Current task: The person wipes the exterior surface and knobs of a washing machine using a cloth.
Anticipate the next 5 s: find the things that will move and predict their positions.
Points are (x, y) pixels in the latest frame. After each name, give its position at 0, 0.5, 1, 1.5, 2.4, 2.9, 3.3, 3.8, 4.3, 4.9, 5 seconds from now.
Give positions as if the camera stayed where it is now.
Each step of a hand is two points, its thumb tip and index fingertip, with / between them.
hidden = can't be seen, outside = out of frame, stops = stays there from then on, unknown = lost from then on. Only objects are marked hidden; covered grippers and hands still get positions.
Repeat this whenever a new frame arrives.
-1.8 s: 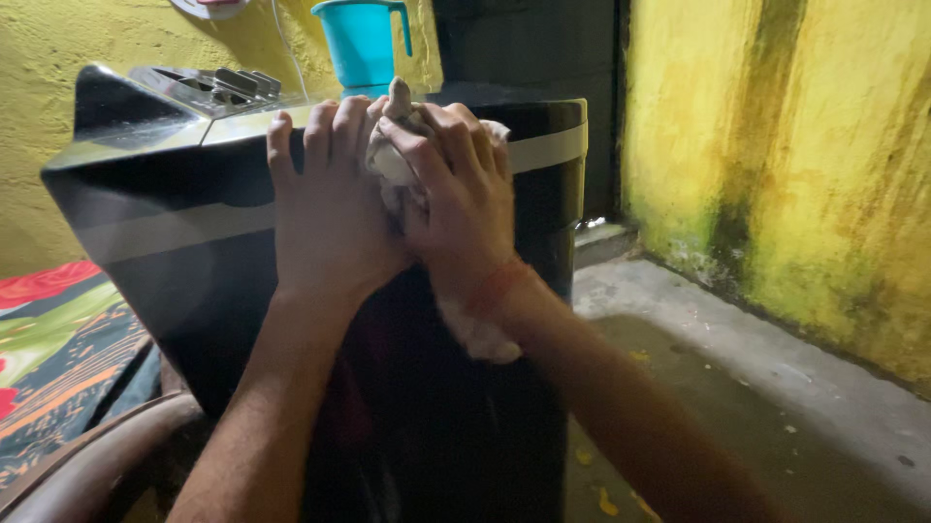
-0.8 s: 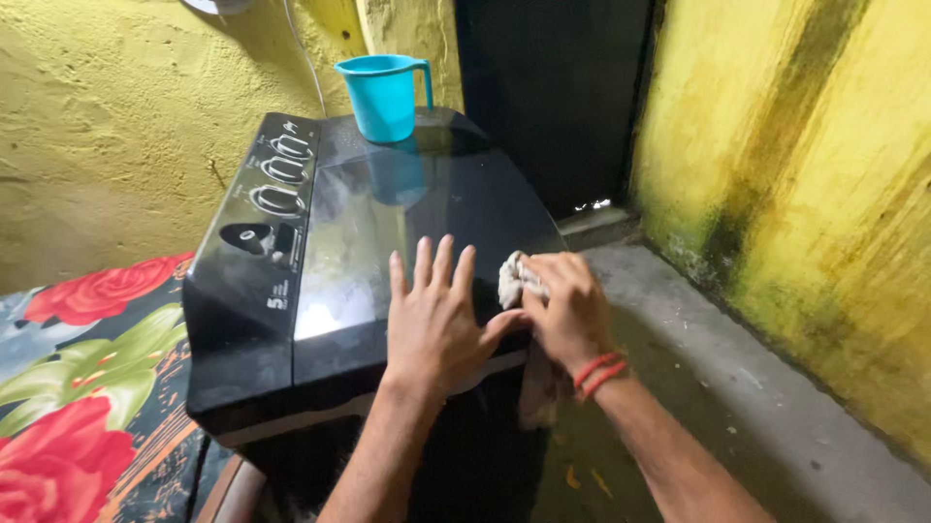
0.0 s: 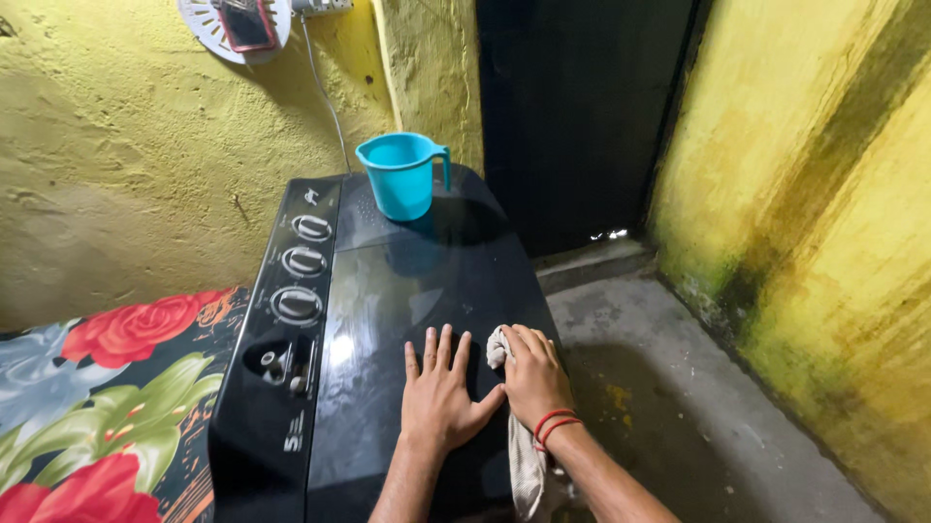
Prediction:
off-white cleaning cloth: (502, 353) (493, 302) (491, 261) (485, 227) (484, 234) (498, 234) (511, 255) (495, 282) (383, 325) (297, 386) (294, 392)
left hand: (502, 389)/(460, 330) (493, 328)/(463, 290) (492, 280)/(470, 250) (490, 240)/(477, 216) (488, 232)/(471, 218) (494, 228)/(481, 213) (504, 264)/(496, 247) (487, 325)/(476, 309) (373, 402)/(360, 389) (328, 469)/(307, 455) (329, 472)/(308, 463)
right hand: (509, 358)/(506, 330) (501, 304)/(499, 282) (498, 262)/(495, 243) (495, 229)/(484, 212) (470, 192)/(468, 181) (494, 208)/(494, 204) (514, 239)/(515, 240) (496, 291)/(502, 270) (366, 349)/(372, 320) (298, 418)/(285, 380) (296, 422)/(277, 390)

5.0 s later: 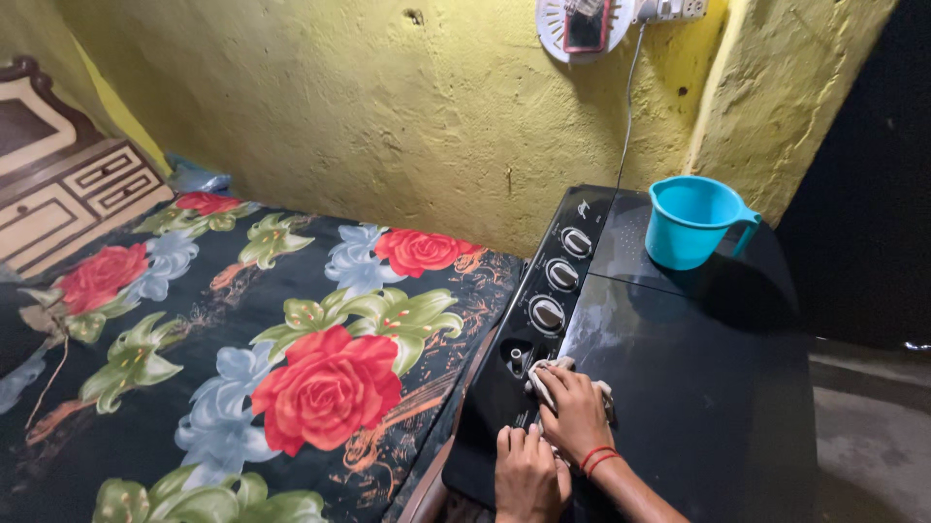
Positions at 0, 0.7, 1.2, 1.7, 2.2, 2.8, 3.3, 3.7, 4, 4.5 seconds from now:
off-white cleaning cloth: (550, 378) (535, 417) (495, 401) (481, 410) (551, 430) (641, 397) (648, 393) (657, 392) (653, 390) (652, 382)
left hand: (558, 459)/(544, 441) (563, 489)/(547, 476) (522, 467)/(500, 457) (452, 474)/(438, 467) (510, 461)/(499, 448) (606, 423)/(582, 400) (603, 414)/(574, 391) (605, 413)/(576, 393) (605, 417)/(576, 397) (610, 410)/(576, 391)
right hand: (543, 402)/(539, 370) (540, 451)/(524, 428) (493, 433)/(480, 416) (458, 478)/(447, 464) (529, 500)/(504, 476) (646, 368)/(644, 338) (652, 370)/(661, 333) (658, 370)/(667, 346) stops

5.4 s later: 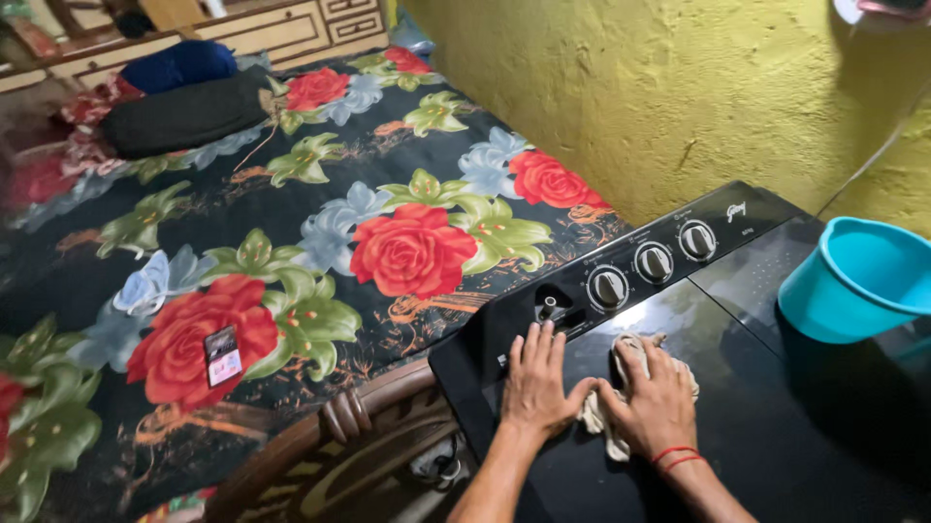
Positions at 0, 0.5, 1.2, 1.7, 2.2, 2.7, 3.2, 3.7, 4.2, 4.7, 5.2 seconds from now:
off-white cleaning cloth: (618, 389) (617, 409) (620, 376) (620, 376) (627, 393) (644, 357) (734, 362) (775, 410) (681, 442) (589, 436) (546, 401)
left hand: (594, 382)/(557, 332) (567, 377)/(518, 340) (554, 381)/(529, 362) (555, 403)/(577, 355) (636, 417)/(570, 390) (681, 441)/(639, 387) (779, 450)/(738, 387) (802, 507)/(761, 446) outside/(656, 504) outside/(559, 484) (551, 481)/(511, 437)
right hand: (600, 384)/(623, 341) (602, 396)/(608, 350) (659, 333)/(638, 305) (793, 303)/(735, 292) (628, 371)/(620, 327) (654, 410)/(645, 380) (755, 415)/(748, 387) (777, 468)/(766, 434) outside/(667, 456) (586, 502)/(572, 446) (538, 455)/(522, 409)

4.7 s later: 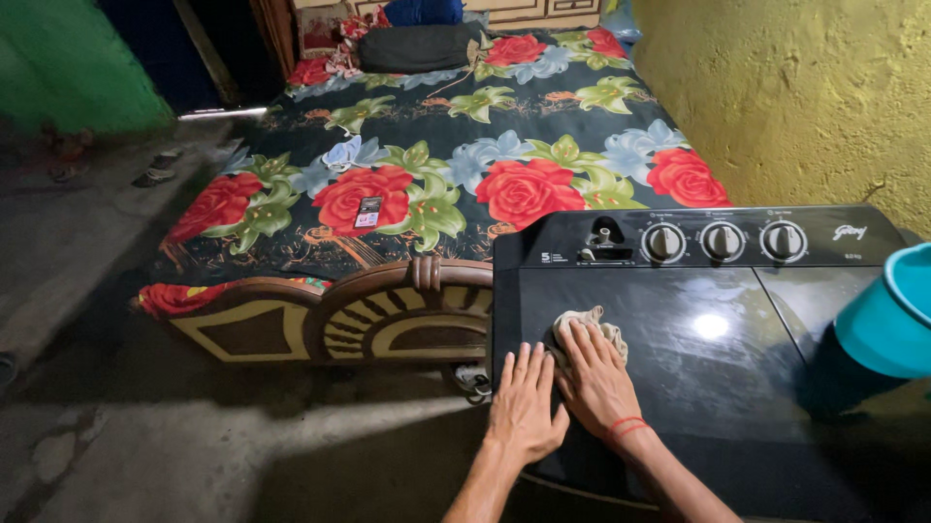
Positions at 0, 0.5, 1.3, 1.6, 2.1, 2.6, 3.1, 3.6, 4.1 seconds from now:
off-white cleaning cloth: (585, 333) (564, 297) (567, 276) (566, 277) (573, 289) (585, 285) (597, 282) (638, 266) (667, 264)
left hand: (564, 408)/(545, 354) (541, 354)/(525, 311) (518, 314)/(507, 283) (517, 316)/(515, 280) (516, 329)/(537, 289) (519, 314)/(557, 264) (538, 276)/(578, 247) (587, 248)/(622, 221) (618, 240)/(654, 216)
right hand: (559, 374)/(565, 327) (538, 328)/(540, 290) (517, 291)/(522, 262) (518, 298)/(525, 264) (534, 303)/(554, 273) (538, 290)/(562, 259) (566, 268)/(587, 251) (623, 259)/(651, 254) (652, 252)/(673, 255)

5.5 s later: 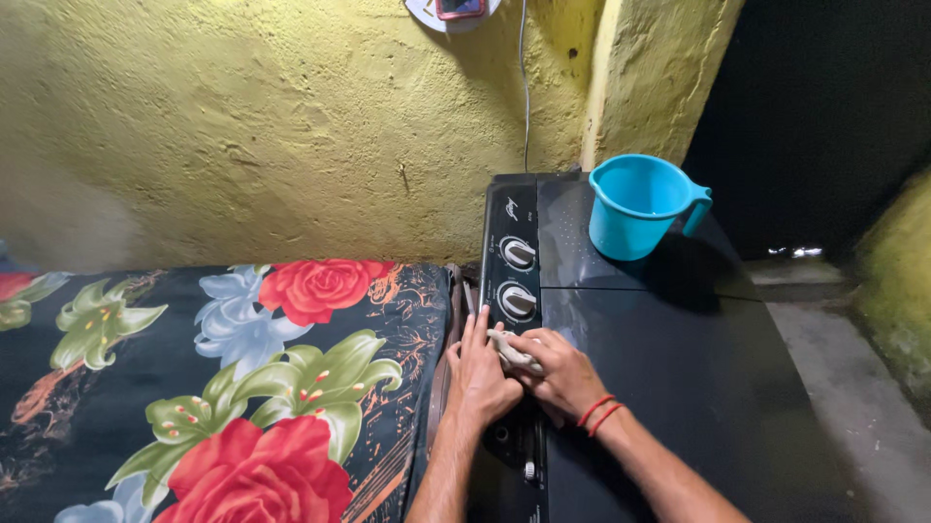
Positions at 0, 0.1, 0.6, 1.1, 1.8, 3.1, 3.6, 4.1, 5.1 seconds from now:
off-white cleaning cloth: (518, 356) (526, 362) (548, 376) (538, 388) (531, 357) (517, 308) (526, 312) (541, 298) (644, 223)
left hand: (510, 377)/(498, 323) (508, 378)/(502, 324) (506, 377)/(509, 336) (514, 372)/(504, 331) (515, 382)/(491, 318) (521, 382)/(487, 318) (523, 385)/(485, 322) (524, 385)/(486, 320) (541, 378)/(501, 315)
right hand: (517, 375)/(510, 341) (523, 379)/(516, 349) (571, 411)/(544, 371) (545, 410)/(523, 383) (549, 362)/(522, 339) (519, 318)/(508, 282) (533, 321)/(525, 290) (555, 303)/(531, 272) (645, 216)/(654, 208)

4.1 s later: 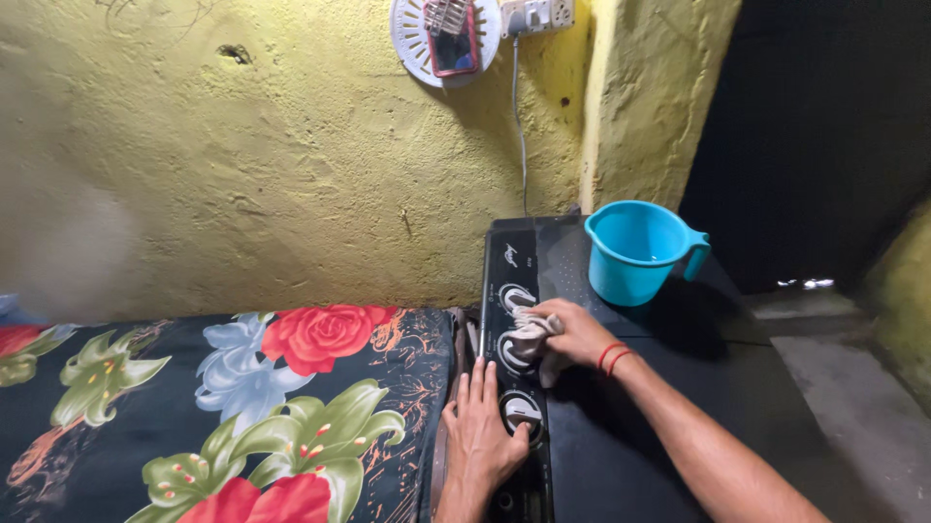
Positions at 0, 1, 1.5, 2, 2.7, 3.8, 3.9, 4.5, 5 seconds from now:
off-white cleaning cloth: (535, 336) (629, 256) (634, 239) (638, 225) (618, 288) (662, 419) (655, 391) (564, 399) (582, 505)
left hand: (525, 426)/(482, 361) (541, 417)/(497, 355) (544, 411)/(498, 352) (542, 401)/(497, 347) (535, 393)/(494, 347) (537, 386)/(492, 343) (536, 385)/(493, 344) (529, 385)/(488, 343) (505, 368)/(473, 345)
right hand: (550, 340)/(524, 311) (629, 250)/(637, 242) (631, 234)/(642, 227) (644, 218)/(646, 201) (620, 289)/(614, 263) (664, 417)/(657, 387) (666, 385)/(654, 356) (572, 411)/(558, 376) outside/(571, 488)

